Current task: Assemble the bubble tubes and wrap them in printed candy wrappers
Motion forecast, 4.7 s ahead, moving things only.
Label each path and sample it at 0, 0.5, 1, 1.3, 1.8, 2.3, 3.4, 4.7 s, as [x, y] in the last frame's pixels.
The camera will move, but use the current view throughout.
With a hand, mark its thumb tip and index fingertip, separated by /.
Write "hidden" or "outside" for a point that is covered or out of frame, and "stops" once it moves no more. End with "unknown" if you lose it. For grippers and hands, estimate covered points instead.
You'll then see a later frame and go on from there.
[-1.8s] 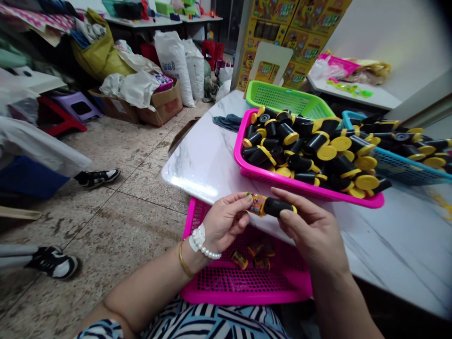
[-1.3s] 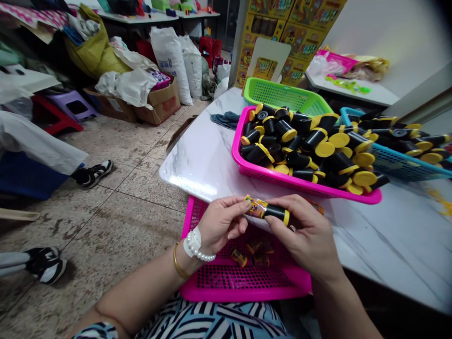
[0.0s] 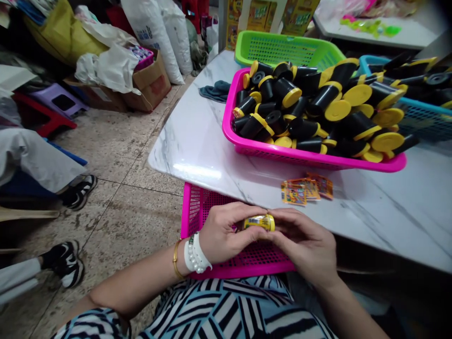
black tube with yellow cap: [263, 222] [251, 233] [257, 244] hidden hidden hidden hidden hidden
yellow printed wrapper sleeve: [257, 222] [246, 231] [254, 242] hidden hidden hidden hidden hidden
yellow printed wrapper sleeve: [294, 193] [294, 193] [294, 193] [295, 189] [270, 206] [275, 199] [266, 170] [261, 175]
left hand: [265, 230]/[269, 214] [254, 227]/[251, 230] [261, 224]/[256, 233] [259, 220]/[254, 211] [268, 199]/[267, 206] [265, 209]/[266, 208] [263, 167]/[259, 170] [259, 172]/[254, 177]
right hand: [269, 234]/[271, 218] [255, 245]/[253, 223] [266, 247]/[263, 238] [294, 198]/[292, 193] [280, 209]/[283, 191] [277, 200]/[272, 214] [302, 137]/[306, 120] [276, 187]/[277, 175]

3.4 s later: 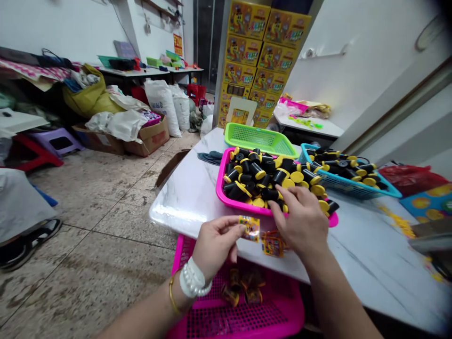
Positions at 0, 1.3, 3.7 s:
right hand: [272, 202]/[273, 191] [259, 240]/[259, 229] unknown

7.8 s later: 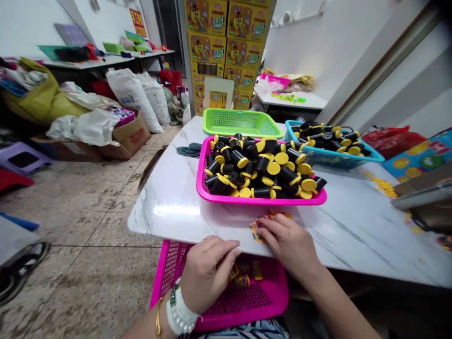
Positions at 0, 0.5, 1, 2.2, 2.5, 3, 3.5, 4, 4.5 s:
yellow printed wrapper sleeve: [258, 231] [243, 235] [239, 246] [224, 243] [227, 240] [229, 236] [234, 238] [237, 241] [232, 256]
black tube with yellow cap: hidden hidden [263, 197] [266, 194] [268, 190] [264, 232] [252, 237] [248, 243] [236, 256]
left hand: [234, 251]/[241, 247] [242, 238]/[241, 237] [223, 241]/[225, 247] [220, 240]/[219, 246] [223, 237]/[222, 241] [226, 234]/[224, 233] [230, 234]/[227, 235] [228, 234]/[228, 235] [244, 268]/[240, 250]
right hand: [260, 227]/[257, 223] [254, 244]/[248, 234] [239, 238]/[240, 248] [262, 193]/[273, 194] [258, 192]/[270, 182] [262, 237]/[265, 216] [252, 244]/[256, 232] [247, 251]/[257, 235] [249, 263]/[243, 247]

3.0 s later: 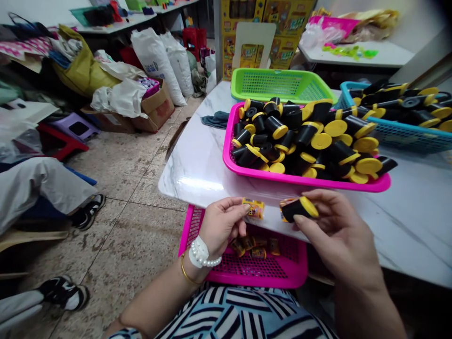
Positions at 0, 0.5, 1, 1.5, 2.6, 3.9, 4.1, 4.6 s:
yellow printed wrapper sleeve: [254, 209] [259, 211] [263, 215] [257, 229] [257, 245] [243, 247] [246, 250] [250, 258]
black tube with yellow cap: [299, 209] [282, 213] [278, 219] [262, 229] [260, 250] [247, 248] [246, 249] [250, 258]
left hand: [252, 206]/[248, 205] [257, 206]/[251, 208] [254, 206]/[253, 207] [270, 241]/[266, 224] [252, 236]/[254, 245] [241, 237]/[236, 229] [250, 243]/[247, 239] [255, 240]/[257, 235]
right hand: [294, 214]/[301, 193] [281, 219]/[287, 208] [274, 225]/[288, 212] [274, 237]/[269, 221] [261, 259]/[259, 252] [298, 218]/[293, 207] [303, 163]/[305, 145] [296, 214]/[293, 210]

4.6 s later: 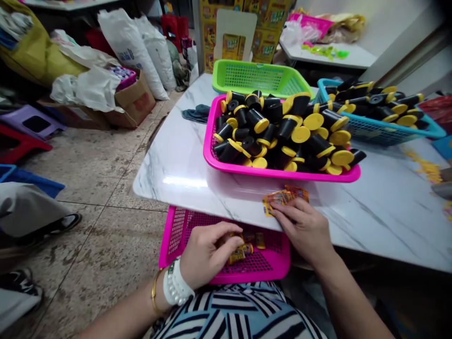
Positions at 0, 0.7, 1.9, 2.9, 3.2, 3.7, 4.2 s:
yellow printed wrapper sleeve: [273, 202] [249, 218] [240, 206] [216, 199] [217, 202] [212, 190] [216, 193]
black tube with yellow cap: hidden hidden hidden hidden hidden [229, 179] [235, 193]
left hand: [238, 240]/[241, 235] [246, 217]/[248, 214] [239, 214]/[239, 214] [215, 204]/[216, 206] [218, 200]/[220, 207] [204, 193]/[211, 191] [210, 193]/[211, 196]
right hand: [278, 210]/[275, 206] [254, 221]/[254, 218] [244, 211]/[242, 215] [227, 201]/[221, 191] [233, 168]/[233, 145] [237, 188]/[240, 160] [245, 207]/[243, 187]

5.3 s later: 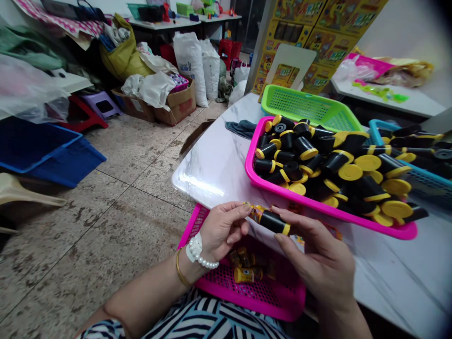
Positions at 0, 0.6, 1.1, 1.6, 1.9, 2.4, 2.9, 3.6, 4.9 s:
yellow printed wrapper sleeve: [256, 213] [265, 224] [259, 216] [275, 230] [277, 248] [265, 261] [261, 267] [243, 250] hidden
black tube with yellow cap: [274, 223] [280, 233] [281, 234] [281, 235] [282, 251] [270, 272] [262, 275] [244, 255] hidden
left hand: [253, 207]/[252, 214] [255, 218]/[253, 211] [274, 236]/[269, 218] [284, 239]/[276, 224] [286, 264]/[284, 243] [271, 254]/[263, 262] [265, 261]/[260, 272] [253, 253]/[242, 256] [270, 221]/[265, 218]
right hand: [280, 235]/[282, 217] [284, 246]/[291, 227] unknown

